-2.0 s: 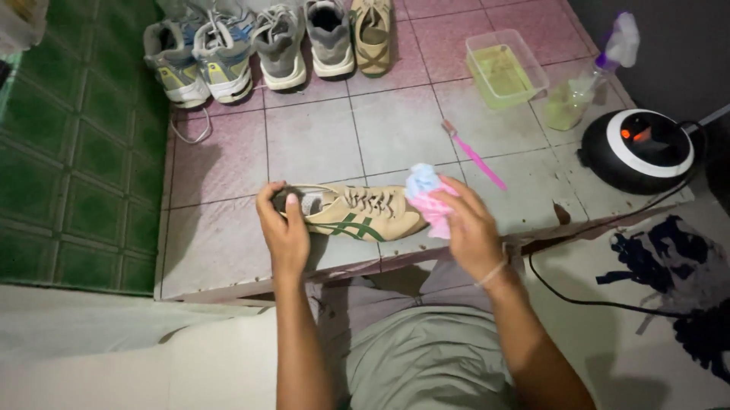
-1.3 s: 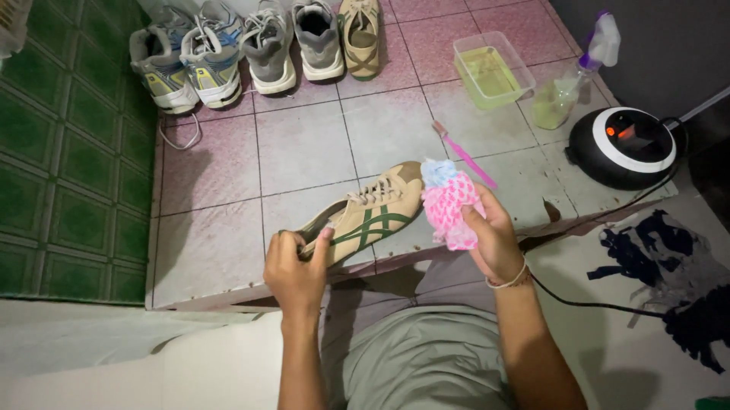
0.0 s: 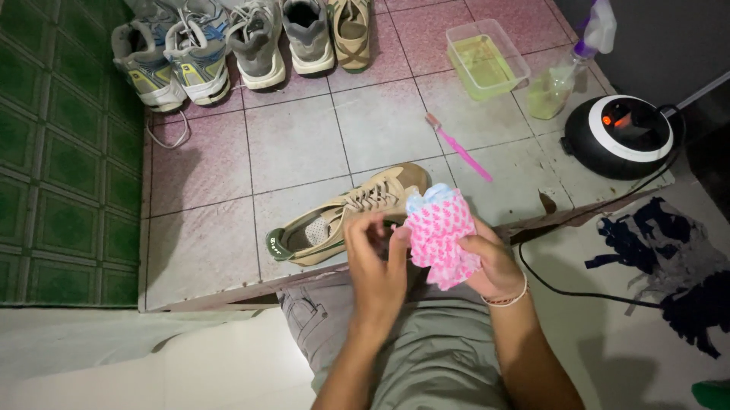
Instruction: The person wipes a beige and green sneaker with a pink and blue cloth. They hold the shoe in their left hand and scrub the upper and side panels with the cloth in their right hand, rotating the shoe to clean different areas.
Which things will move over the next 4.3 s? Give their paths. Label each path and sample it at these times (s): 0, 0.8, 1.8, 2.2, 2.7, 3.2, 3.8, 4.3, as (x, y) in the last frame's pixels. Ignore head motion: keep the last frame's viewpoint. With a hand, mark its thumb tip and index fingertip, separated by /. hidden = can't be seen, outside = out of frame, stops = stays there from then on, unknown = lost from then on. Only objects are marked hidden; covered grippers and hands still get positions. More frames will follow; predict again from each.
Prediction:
pink and blue cloth: (441, 233) (430, 252) (416, 239) (424, 227) (422, 248) (427, 256) (434, 255) (435, 266)
left hand: (402, 228)/(383, 216) (429, 244)/(423, 224) (407, 229)/(409, 214) (421, 230)/(402, 206) (405, 221)/(401, 200) (400, 215)/(410, 207) (414, 227)/(420, 222) (434, 250)/(420, 248)
right hand: (455, 238)/(439, 203) (438, 242)/(428, 235) (443, 253)/(437, 234) (445, 253)/(449, 206) (421, 254)/(418, 236) (438, 242)/(426, 245) (435, 262)/(428, 237) (434, 271)/(429, 242)

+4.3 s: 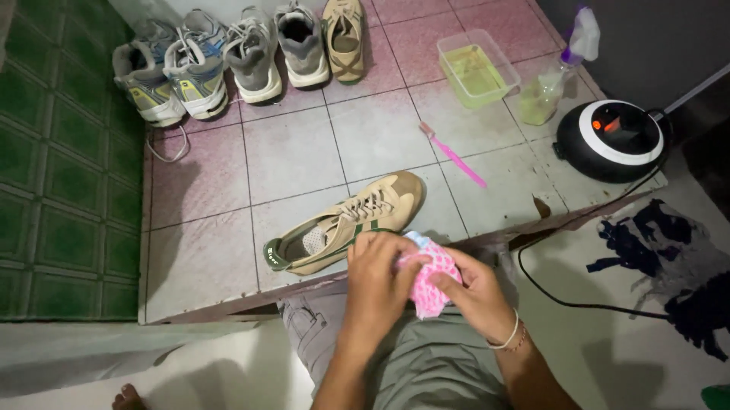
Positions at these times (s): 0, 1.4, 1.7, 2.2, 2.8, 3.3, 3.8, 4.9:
beige sneaker with green stripes: (346, 223) (346, 223) (346, 229) (355, 222) (354, 216) (352, 211) stops
pink and blue cloth: (430, 273) (423, 245) (421, 197) (385, 215) (383, 186) (367, 223) (336, 267) (335, 279)
left hand: (428, 257)/(415, 256) (350, 267)/(346, 255) (312, 255)/(293, 258) (301, 238)/(309, 262) (292, 244)/(311, 256) (283, 252)/(307, 256) (280, 251)/(305, 254) (287, 249)/(307, 242)
right hand: (430, 278)/(425, 249) (433, 251)/(430, 230) (425, 204)/(425, 189) (391, 230)/(383, 221) (386, 198)/(368, 191) (379, 231)/(361, 235) (337, 284)/(325, 282) (352, 291)/(330, 291)

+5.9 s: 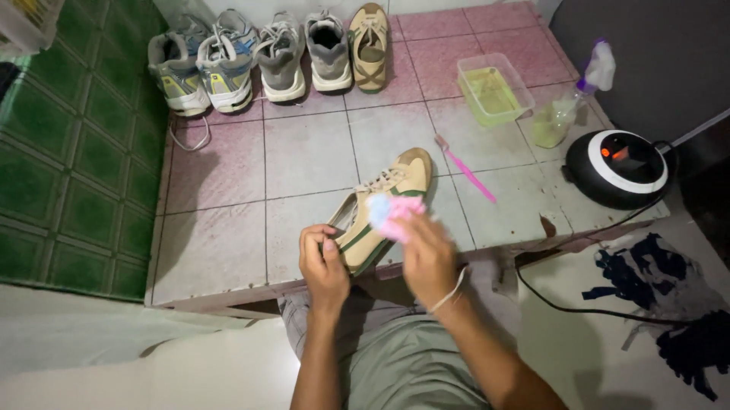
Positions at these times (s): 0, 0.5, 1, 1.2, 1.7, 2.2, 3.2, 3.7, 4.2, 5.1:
beige sneaker with green stripes: (376, 213) (378, 213) (384, 216) (379, 214) (377, 210) (387, 208) (393, 213) (389, 221) stops
pink and blue cloth: (395, 214) (432, 166) (428, 175) (412, 206) (365, 265) (389, 223) (388, 262) (430, 205) (410, 254) (442, 201)
left hand: (324, 237)/(332, 247) (323, 241)/(330, 248) (329, 240)/(334, 248) (323, 238)/(330, 247) (322, 238)/(328, 245) (333, 247)/(336, 250) (355, 263)/(353, 257) (357, 266)/(353, 260) (370, 263)/(351, 264) (376, 263)/(353, 264)
right hand: (405, 232)/(389, 225) (444, 180)/(437, 159) (439, 197)/(434, 177) (424, 226)/(413, 210) (385, 278)/(370, 264) (389, 239)/(372, 233) (397, 281)/(389, 265) (438, 224)/(430, 205) (423, 264)/(417, 242) (455, 211)/(453, 191)

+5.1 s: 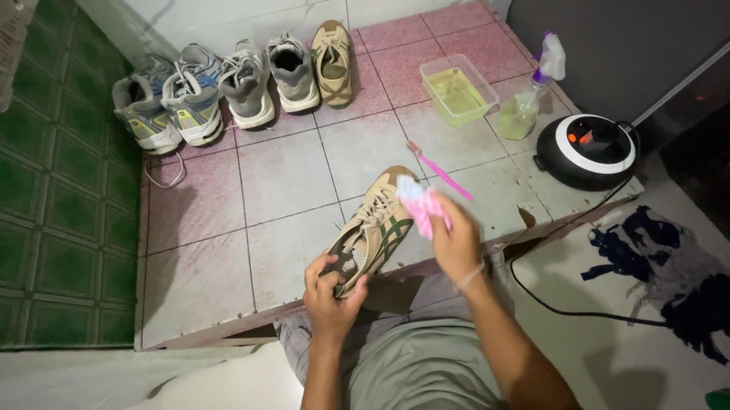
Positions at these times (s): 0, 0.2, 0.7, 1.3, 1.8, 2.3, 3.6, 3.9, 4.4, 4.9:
beige sneaker with green stripes: (371, 231) (373, 235) (372, 232) (374, 234) (373, 232) (370, 236) (352, 217) (351, 232) (353, 229) (358, 244)
pink and blue cloth: (421, 205) (403, 173) (416, 225) (398, 176) (418, 207) (411, 169) (360, 230) (363, 223) (351, 267) (403, 184)
left hand: (363, 276)/(340, 279) (363, 277)/(340, 280) (362, 276)/(340, 278) (360, 276)/(339, 279) (360, 276)/(340, 280) (368, 281)/(342, 281) (347, 286)/(324, 265) (342, 285)/(306, 260) (336, 285)/(297, 263) (333, 288)/(311, 262)
right hand: (435, 214)/(431, 194) (415, 182)/(402, 168) (431, 238)/(421, 218) (416, 188)/(402, 175) (431, 221)/(424, 199) (427, 183)/(416, 167) (361, 246)/(343, 244) (385, 226)/(367, 223) (347, 285)/(332, 286) (412, 199)/(397, 191)

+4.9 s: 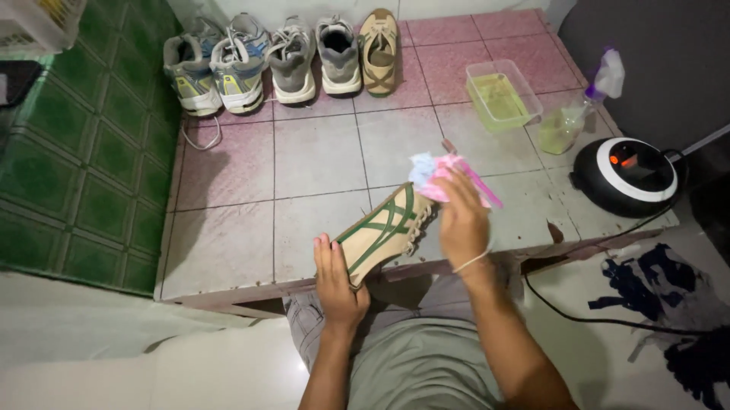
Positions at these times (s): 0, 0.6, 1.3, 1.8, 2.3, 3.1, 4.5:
pink and blue cloth: (440, 178) (397, 240) (358, 262) (394, 229) (450, 202) (357, 271) (409, 226)
left hand: (353, 271)/(336, 242) (356, 270)/(324, 245) (358, 271)/(317, 254) (351, 270)/(312, 250) (350, 276)/(315, 251) (355, 278)/(321, 253) (351, 277)/(313, 251)
right hand: (448, 194)/(434, 184) (417, 246)/(396, 247) (364, 274)/(339, 278) (392, 242)/(374, 243) (463, 214)/(453, 204) (354, 292)/(339, 292) (406, 241)/(390, 242)

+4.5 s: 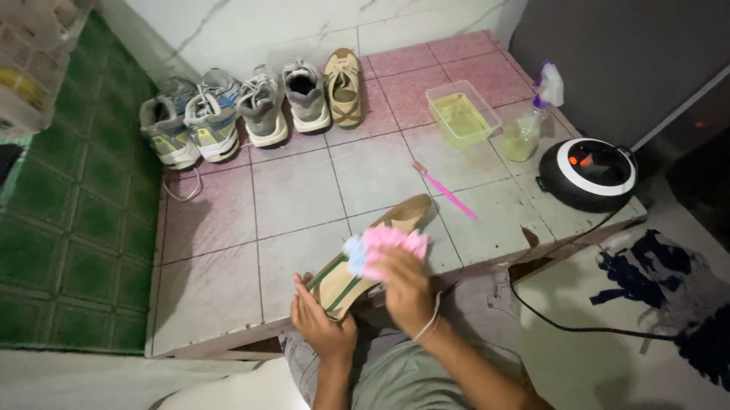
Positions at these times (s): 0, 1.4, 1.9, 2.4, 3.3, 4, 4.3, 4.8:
pink and blue cloth: (383, 249) (337, 317) (399, 230) (355, 290) (390, 264) (334, 309) (404, 266) (379, 269)
right hand: (383, 264)/(367, 267) (355, 326)/(333, 335) (408, 247)/(390, 240) (377, 297)/(358, 307) (413, 268)/(392, 273) (335, 335)/(320, 332) (420, 274)/(415, 270) (379, 287)/(365, 287)

